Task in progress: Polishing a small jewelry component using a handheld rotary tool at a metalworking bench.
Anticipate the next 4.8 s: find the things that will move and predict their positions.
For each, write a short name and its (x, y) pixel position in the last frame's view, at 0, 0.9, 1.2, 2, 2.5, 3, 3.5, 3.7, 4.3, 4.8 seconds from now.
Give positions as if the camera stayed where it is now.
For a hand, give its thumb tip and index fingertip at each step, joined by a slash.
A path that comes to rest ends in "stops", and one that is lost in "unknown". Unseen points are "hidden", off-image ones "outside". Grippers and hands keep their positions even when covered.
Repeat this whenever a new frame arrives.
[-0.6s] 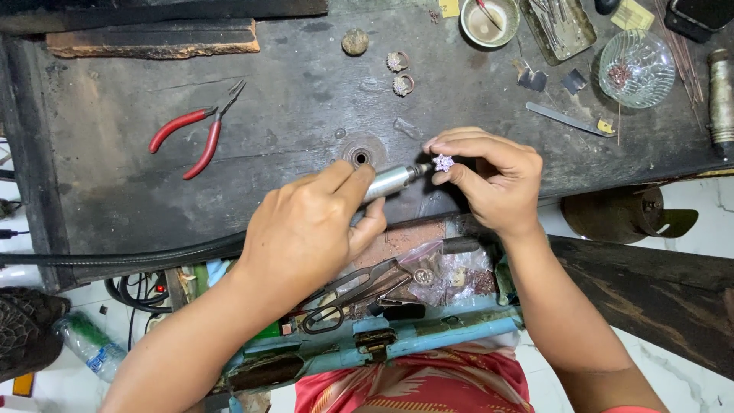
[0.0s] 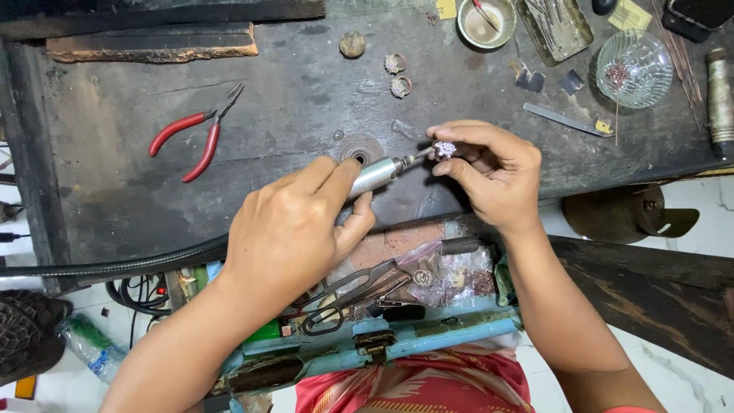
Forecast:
silver rotary tool handpiece with black cable: (365, 180) (373, 185) (359, 181) (366, 183) (363, 181) (360, 175) (351, 175) (322, 171) (338, 180) (345, 181)
ornate metal ring with flower-shaped top: (444, 151) (435, 159) (439, 155) (432, 158) (435, 155) (439, 148) (431, 150) (407, 150) (399, 157) (405, 151)
left hand: (360, 195)/(353, 174) (369, 202)/(359, 178) (355, 197)/(350, 170) (363, 198)/(358, 172) (358, 198)/(355, 172) (356, 194)/(350, 169) (343, 191)/(341, 171) (324, 186)/(315, 169) (344, 195)/(322, 187) (352, 198)/(329, 183)
right hand: (432, 166)/(440, 138) (432, 161)/(431, 148) (430, 164)/(435, 141) (432, 161)/(431, 148) (437, 159)/(434, 144) (436, 159)/(439, 131) (431, 163)/(429, 133) (409, 162)/(409, 137) (403, 160)/(397, 146) (415, 153)/(403, 138)

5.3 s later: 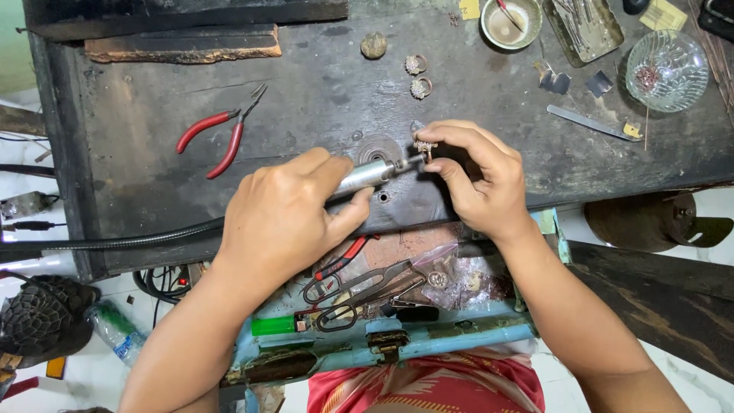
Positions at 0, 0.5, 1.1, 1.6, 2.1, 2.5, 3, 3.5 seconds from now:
silver rotary tool handpiece with black cable: (359, 178) (361, 181) (359, 179) (359, 180) (338, 169) (338, 163) stops
ornate metal ring with flower-shaped top: (425, 150) (424, 156) (424, 154) (423, 157) (444, 140) (444, 148) stops
left hand: (362, 192)/(340, 183) (368, 196)/(345, 185) (367, 193)/(342, 183) (365, 197)/(340, 185) (342, 179)/(330, 171) (347, 175)/(327, 169) (352, 175)/(320, 171) (349, 172)/(316, 171)
right hand: (429, 153)/(424, 137) (431, 156)/(422, 142) (432, 155)/(421, 143) (426, 160)/(420, 144) (448, 150)/(449, 127) (447, 156)/(457, 135) (440, 163)/(456, 144) (443, 165)/(457, 143)

